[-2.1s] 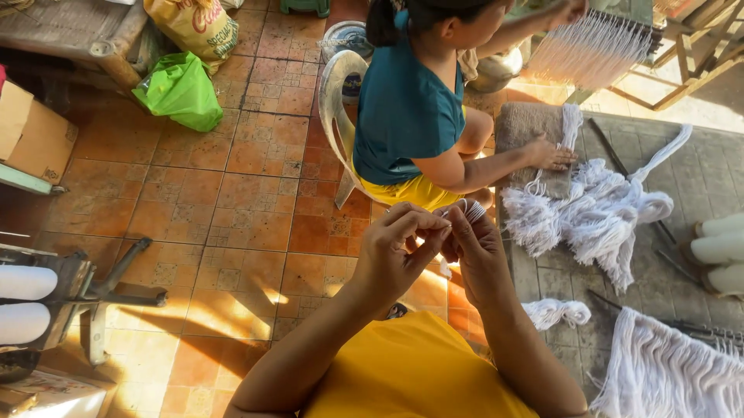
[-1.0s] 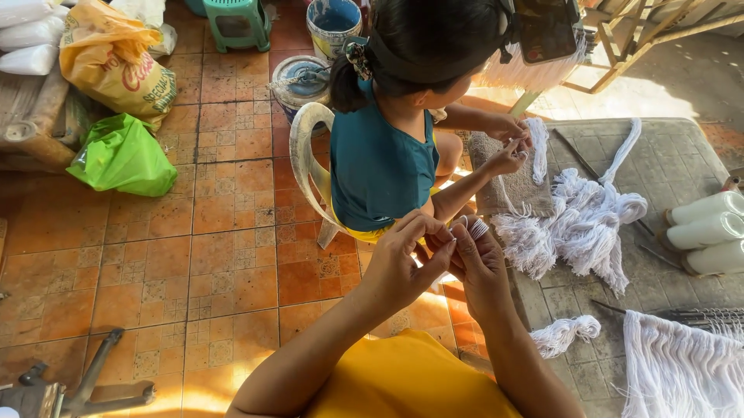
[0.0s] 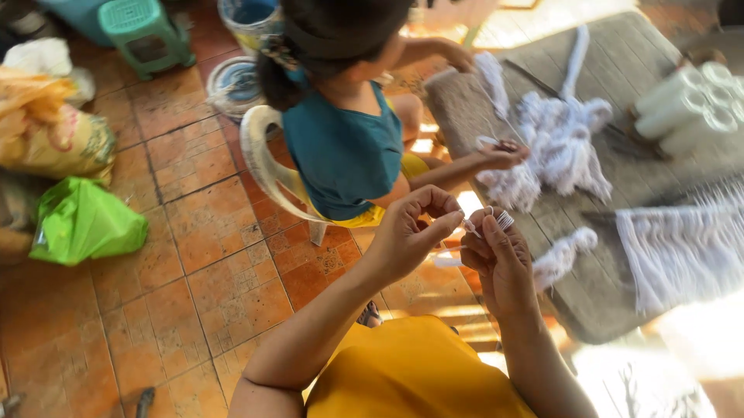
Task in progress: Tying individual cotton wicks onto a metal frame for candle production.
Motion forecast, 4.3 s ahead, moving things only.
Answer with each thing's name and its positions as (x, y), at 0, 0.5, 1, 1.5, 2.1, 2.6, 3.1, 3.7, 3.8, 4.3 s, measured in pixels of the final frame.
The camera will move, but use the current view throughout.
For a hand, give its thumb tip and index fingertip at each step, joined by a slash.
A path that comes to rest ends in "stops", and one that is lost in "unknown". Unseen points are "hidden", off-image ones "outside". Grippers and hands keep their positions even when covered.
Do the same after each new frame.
bunch of looped white wicks: (501, 219) (721, 371) outside outside outside outside outside (705, 227) (635, 236) (610, 238)
left hand: (460, 216)/(456, 214) (684, 342)/(668, 334) outside outside outside outside outside (613, 259)/(614, 259) (601, 252)/(605, 249) (600, 253)/(604, 251)
right hand: (489, 218)/(474, 220) (675, 363)/(661, 353) outside outside outside outside outside/(729, 283) (695, 241)/(693, 238) (629, 250)/(631, 248) (606, 251)/(606, 248)

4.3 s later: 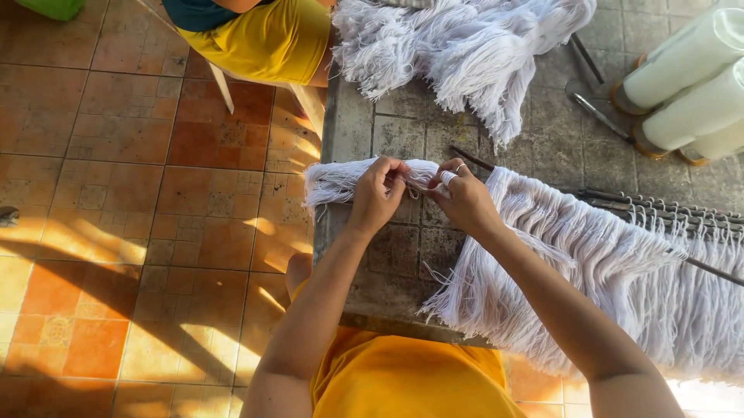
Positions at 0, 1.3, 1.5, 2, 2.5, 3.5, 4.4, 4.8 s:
bunch of looped white wicks: (448, 179) (526, 411) (472, 232) (533, 196) (402, 235) (391, 245) (430, 249) (453, 249)
single white cotton wick: (418, 188) (430, 370) (405, 365) (422, 237) (380, 254) (378, 253) (409, 264) (412, 269)
left hand: (401, 175)/(406, 172) (410, 181)/(409, 182) (437, 236)/(465, 224) (354, 247)/(356, 239) (373, 255)/(365, 254) (370, 255)/(371, 254) (403, 266)/(397, 269) (411, 290)/(420, 290)
right hand: (431, 195)/(434, 193) (451, 300)/(454, 295) (435, 255)/(441, 242) (515, 211)/(519, 201) (389, 258)/(391, 251) (380, 265)/(378, 257) (412, 269)/(414, 259) (413, 264)/(413, 261)

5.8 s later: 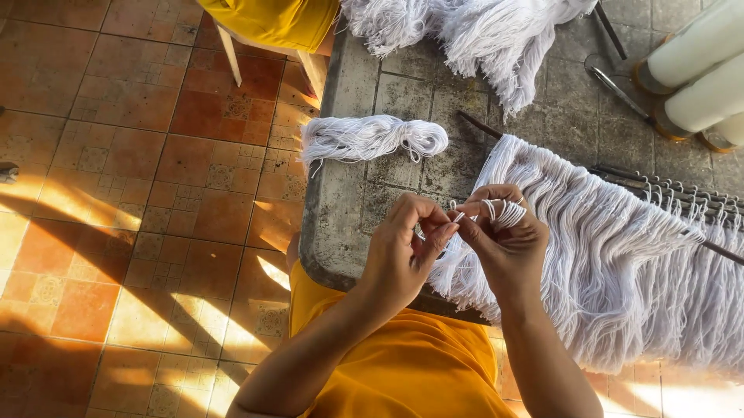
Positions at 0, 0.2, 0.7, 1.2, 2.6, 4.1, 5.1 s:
bunch of looped white wicks: (507, 214) (495, 218) (471, 210) (474, 218) (495, 223) (509, 147) (526, 208)
single white cotton wick: (457, 218) (449, 224) (447, 216) (435, 220) hidden hidden hidden
left hand: (450, 226)/(443, 225) (443, 213)/(437, 216) (443, 216)/(444, 214) (423, 210)/(429, 216) (441, 229)/(433, 233) (403, 145)/(406, 140) (393, 153)/(404, 127)
right hand: (450, 216)/(457, 212) (445, 237)/(455, 229) (457, 216)/(449, 220) (452, 221)/(451, 228) (444, 238)/(449, 234) (501, 152)/(499, 166) (476, 237)/(493, 239)

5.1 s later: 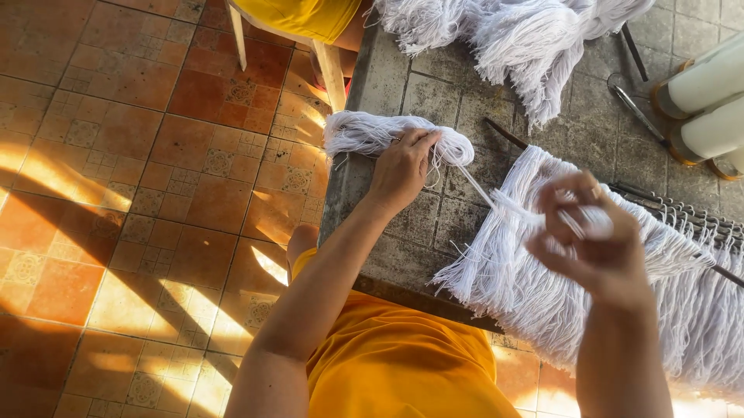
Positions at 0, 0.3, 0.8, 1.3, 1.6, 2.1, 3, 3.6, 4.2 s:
bunch of looped white wicks: (591, 222) (596, 302) (577, 185) (482, 201) (433, 209) (473, 230) (499, 245) (494, 245) (487, 242)
single white cotton wick: (477, 186) (486, 359) (466, 213) (416, 217) (408, 222) (424, 214) (461, 244) (463, 247) (455, 241)
left hand: (422, 154)/(437, 129) (457, 161)/(469, 151) (412, 226)/(423, 223) (368, 217)/(364, 214) (389, 221)/(381, 221) (427, 229)/(426, 227) (458, 256)/(459, 256) (467, 247)/(477, 231) (457, 241)/(462, 223)
right hand: (532, 247)/(552, 250) (536, 258)/(545, 262) (539, 195)/(546, 193) (463, 206)/(467, 232) (403, 236)/(399, 218) (428, 227)/(430, 226) (458, 253)/(458, 249) (460, 256)/(461, 253) (451, 264)/(454, 261)

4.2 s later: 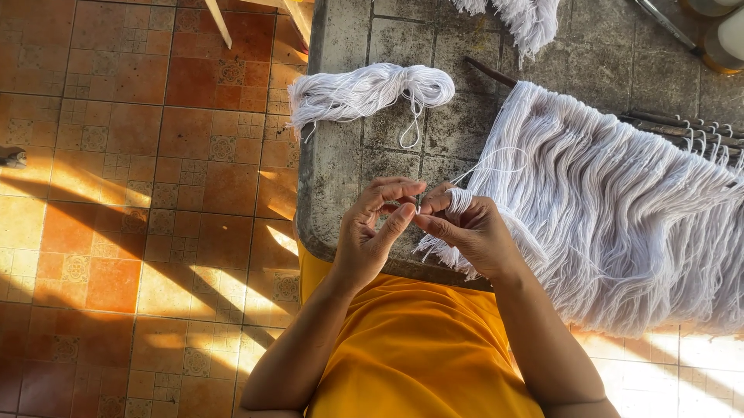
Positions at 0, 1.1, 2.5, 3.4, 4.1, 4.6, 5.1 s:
bunch of looped white wicks: (459, 201) (647, 160) (526, 199) (517, 193) (481, 192) (497, 197) (458, 202)
single white cotton wick: (418, 204) (454, 166) (423, 201) (481, 202) (445, 201) (439, 200) hidden
left hand: (412, 206)/(419, 185) (359, 192)/(365, 192) (456, 206)/(461, 189) (479, 210)/(481, 201) (423, 186)/(415, 188) (418, 190)/(409, 188) (436, 198)/(441, 194)
right hand: (421, 229)/(426, 225) (601, 133)/(606, 138) (459, 215)/(466, 207) (483, 206)/(484, 211) (467, 203)/(459, 206) (453, 199)/(453, 194) (444, 231)/(441, 227)

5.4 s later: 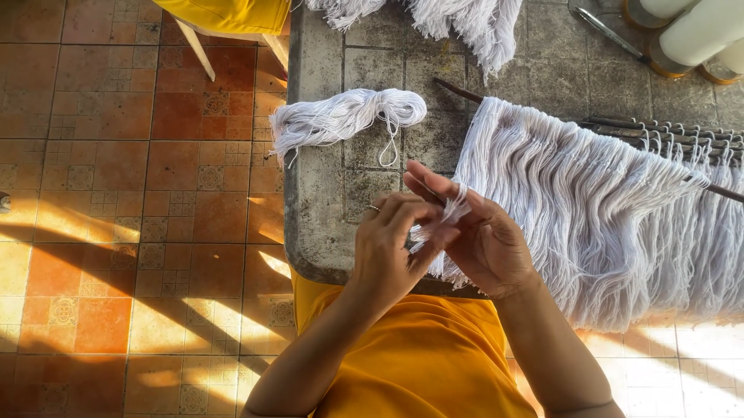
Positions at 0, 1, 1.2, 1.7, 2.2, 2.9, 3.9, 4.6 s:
bunch of looped white wicks: (453, 209) (512, 220) (516, 213) (466, 167) (445, 166) (534, 175) (523, 179) (521, 184)
single white cotton wick: hidden hidden hidden (391, 148) (399, 154) (445, 209) (383, 175) (406, 172)
left hand: (451, 227)/(440, 215) (492, 238)/(495, 219) (460, 235)/(452, 249) (388, 173)/(381, 170) (372, 137)/(380, 142) (436, 200)/(475, 202) (447, 199)/(443, 159) (441, 225)/(441, 206)
right hand: (472, 193)/(427, 177) (517, 230)/(470, 209) (573, 190)/(507, 167) (422, 192)/(423, 181) (410, 175)/(411, 168) (493, 176)/(502, 218) (493, 172)/(480, 171) (506, 163)/(489, 171)

